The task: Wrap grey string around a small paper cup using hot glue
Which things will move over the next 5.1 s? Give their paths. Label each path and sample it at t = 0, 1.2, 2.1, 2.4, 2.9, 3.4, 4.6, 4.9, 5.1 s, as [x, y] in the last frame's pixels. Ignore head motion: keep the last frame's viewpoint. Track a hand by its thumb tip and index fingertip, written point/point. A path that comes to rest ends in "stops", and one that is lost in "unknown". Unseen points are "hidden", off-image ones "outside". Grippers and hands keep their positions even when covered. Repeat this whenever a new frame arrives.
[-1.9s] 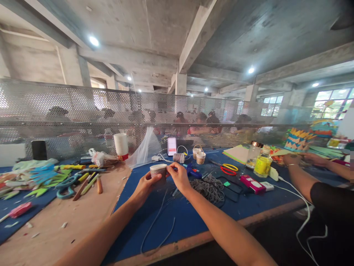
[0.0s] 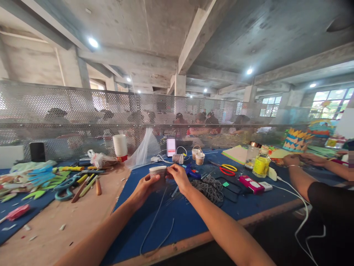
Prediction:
blue hot glue gun: [191, 173] [191, 173] [191, 173] [191, 173] [191, 173] [188, 171] [178, 170] stops
left hand: [160, 176]/[163, 172] [160, 174]/[160, 171] [157, 172]/[160, 169] [157, 173]/[160, 169] [156, 173]/[161, 171] [157, 174]/[161, 171] [157, 173]/[157, 168] stops
right hand: [166, 167]/[169, 171] [159, 176]/[167, 164] [162, 174]/[163, 165] [159, 178]/[163, 166] [187, 170]/[188, 166] [191, 174]/[192, 170] [170, 177]/[172, 175] stops

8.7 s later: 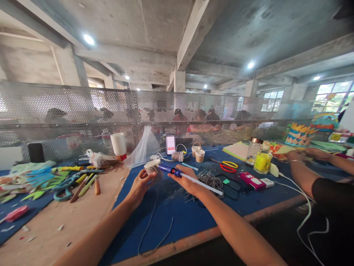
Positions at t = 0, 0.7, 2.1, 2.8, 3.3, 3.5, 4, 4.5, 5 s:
blue hot glue gun: [171, 171] [171, 172] [176, 169] [175, 169] [178, 162] [186, 159] [188, 168] stops
right hand: [168, 175]/[175, 176] [168, 176]/[173, 176] [171, 172]/[177, 174] [171, 173]/[176, 176] [176, 165]/[179, 165] [188, 164]/[190, 160] [195, 171]/[197, 166] [183, 167]/[183, 165] [160, 176]/[161, 176]

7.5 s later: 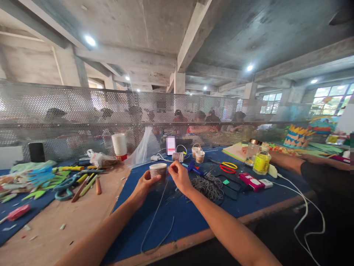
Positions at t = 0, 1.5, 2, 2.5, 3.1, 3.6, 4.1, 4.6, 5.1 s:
right hand: [168, 167]/[170, 171] [167, 168]/[170, 171] [167, 168]/[170, 170] [166, 167]/[170, 170] [168, 169]/[170, 171] [167, 166]/[167, 170] [160, 175]/[164, 168] stops

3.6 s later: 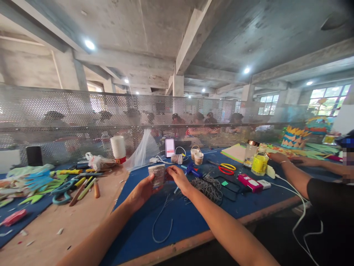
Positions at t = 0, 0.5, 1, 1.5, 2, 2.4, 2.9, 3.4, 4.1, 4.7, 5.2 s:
left hand: [154, 173]/[162, 172] [157, 174]/[160, 172] [158, 174]/[161, 172] [158, 175]/[160, 172] [158, 175]/[159, 172] [159, 176]/[154, 172] [159, 175]/[154, 171] [158, 174]/[153, 172] [157, 174]/[156, 173] stops
right hand: [166, 168]/[166, 172] [159, 177]/[163, 170] [159, 177]/[166, 169] [160, 178]/[165, 170] [161, 175]/[164, 171] [161, 175]/[163, 172] [160, 177]/[161, 174] [160, 177]/[162, 172] [165, 173]/[165, 175] [167, 170]/[168, 172] [168, 170]/[169, 173]

